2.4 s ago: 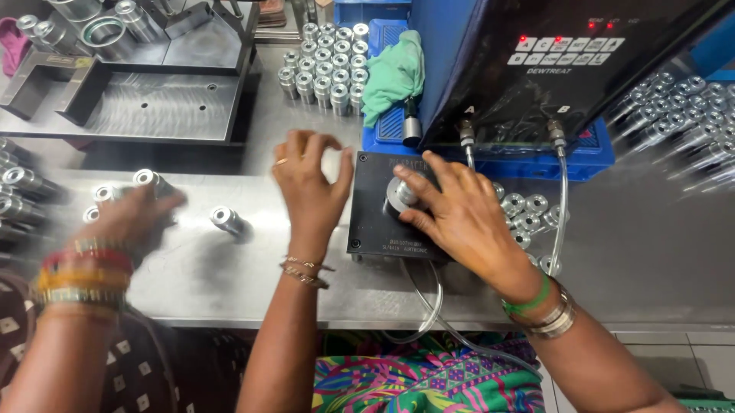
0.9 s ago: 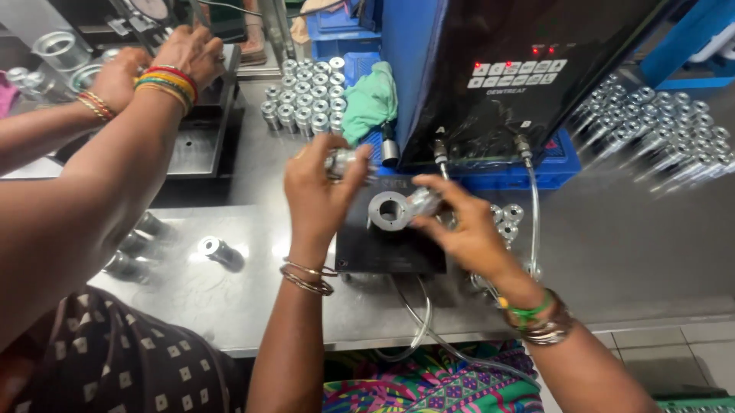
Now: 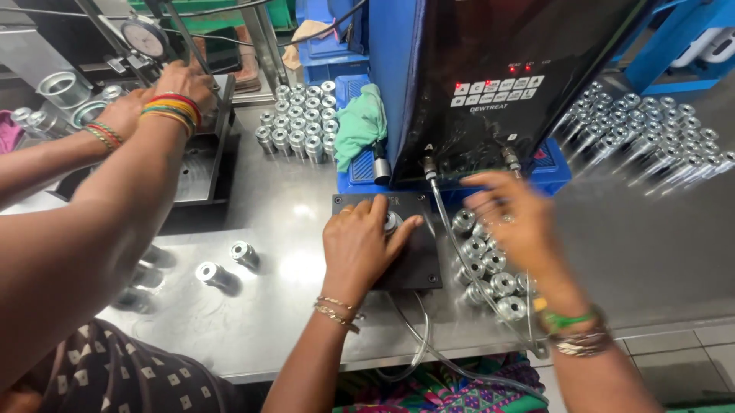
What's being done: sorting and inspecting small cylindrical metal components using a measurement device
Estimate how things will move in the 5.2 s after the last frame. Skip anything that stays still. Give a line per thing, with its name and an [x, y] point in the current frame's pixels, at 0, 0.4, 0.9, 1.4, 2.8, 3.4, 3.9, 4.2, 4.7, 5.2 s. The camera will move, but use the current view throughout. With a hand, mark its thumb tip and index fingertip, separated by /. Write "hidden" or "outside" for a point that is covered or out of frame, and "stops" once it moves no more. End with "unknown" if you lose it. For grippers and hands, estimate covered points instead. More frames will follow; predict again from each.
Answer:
small steel cylinder: [390, 221] [395, 227] [397, 233] [330, 176] hidden hidden hidden hidden hidden hidden
small steel cylinder: [525, 283] [525, 283] [546, 272] [404, 226] hidden [401, 223] [304, 202] [253, 254] [241, 259] [241, 259]
small steel cylinder: hidden [512, 225] [512, 225] [512, 225] [505, 229] [582, 211] [397, 220] [382, 228] stops
left hand: [407, 212]/[375, 208] [391, 249]/[401, 236] [405, 241]/[406, 213] [369, 176]/[345, 170] [399, 249]/[401, 235] [408, 236]/[402, 212] [327, 196]/[304, 201] [268, 244]/[250, 244] [370, 196]/[347, 197] [407, 245]/[403, 236]
right hand: [469, 207]/[468, 184] [525, 266]/[510, 239] [544, 286]/[543, 254] [403, 242]/[400, 199] [511, 257]/[497, 219] [578, 209]/[581, 189] [389, 232]/[387, 195] [378, 237]/[369, 199] [390, 233]/[383, 196] [504, 258]/[496, 226]

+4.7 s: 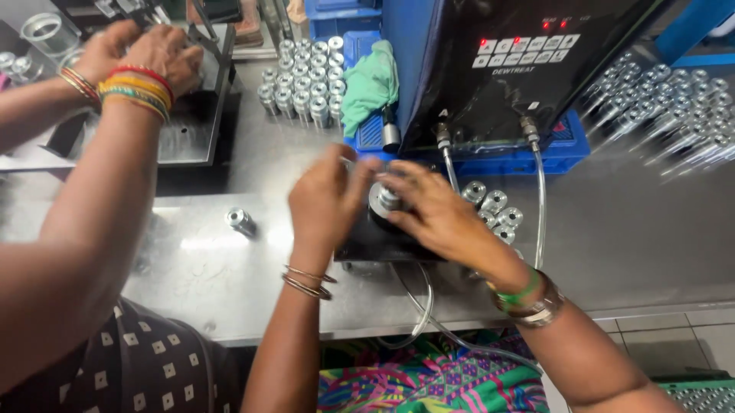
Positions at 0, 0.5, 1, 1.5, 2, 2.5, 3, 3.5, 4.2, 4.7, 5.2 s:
small steel cylinder: [389, 197] [393, 201] [397, 204] [349, 151] [304, 192] [271, 221] stops
small steel cylinder: [510, 218] [510, 218] [549, 217] [429, 191] [387, 206] [400, 196] [392, 183] [382, 168] [287, 225] [292, 229] [292, 229]
small steel cylinder: [494, 202] [494, 202] [494, 202] [494, 202] [494, 202] [494, 202] [516, 200] [489, 181] [380, 205] [403, 201] hidden
left hand: [378, 167]/[354, 168] [416, 222]/[412, 212] [411, 212]/[402, 191] [381, 142]/[349, 142] [303, 196]/[292, 198] [414, 193]/[391, 182] [412, 219]/[409, 205] [401, 158]/[372, 165] [304, 213]/[288, 220] [417, 191]/[391, 188] [399, 219]/[402, 199]
right hand: [398, 208]/[393, 168] [514, 239]/[510, 205] [543, 231]/[558, 200] [425, 200]/[431, 157] [391, 218]/[383, 177] [555, 178]/[555, 165] [508, 213]/[513, 188] [479, 188]/[485, 150] [381, 221]/[374, 178] [541, 178]/[539, 170] [468, 213]/[462, 188]

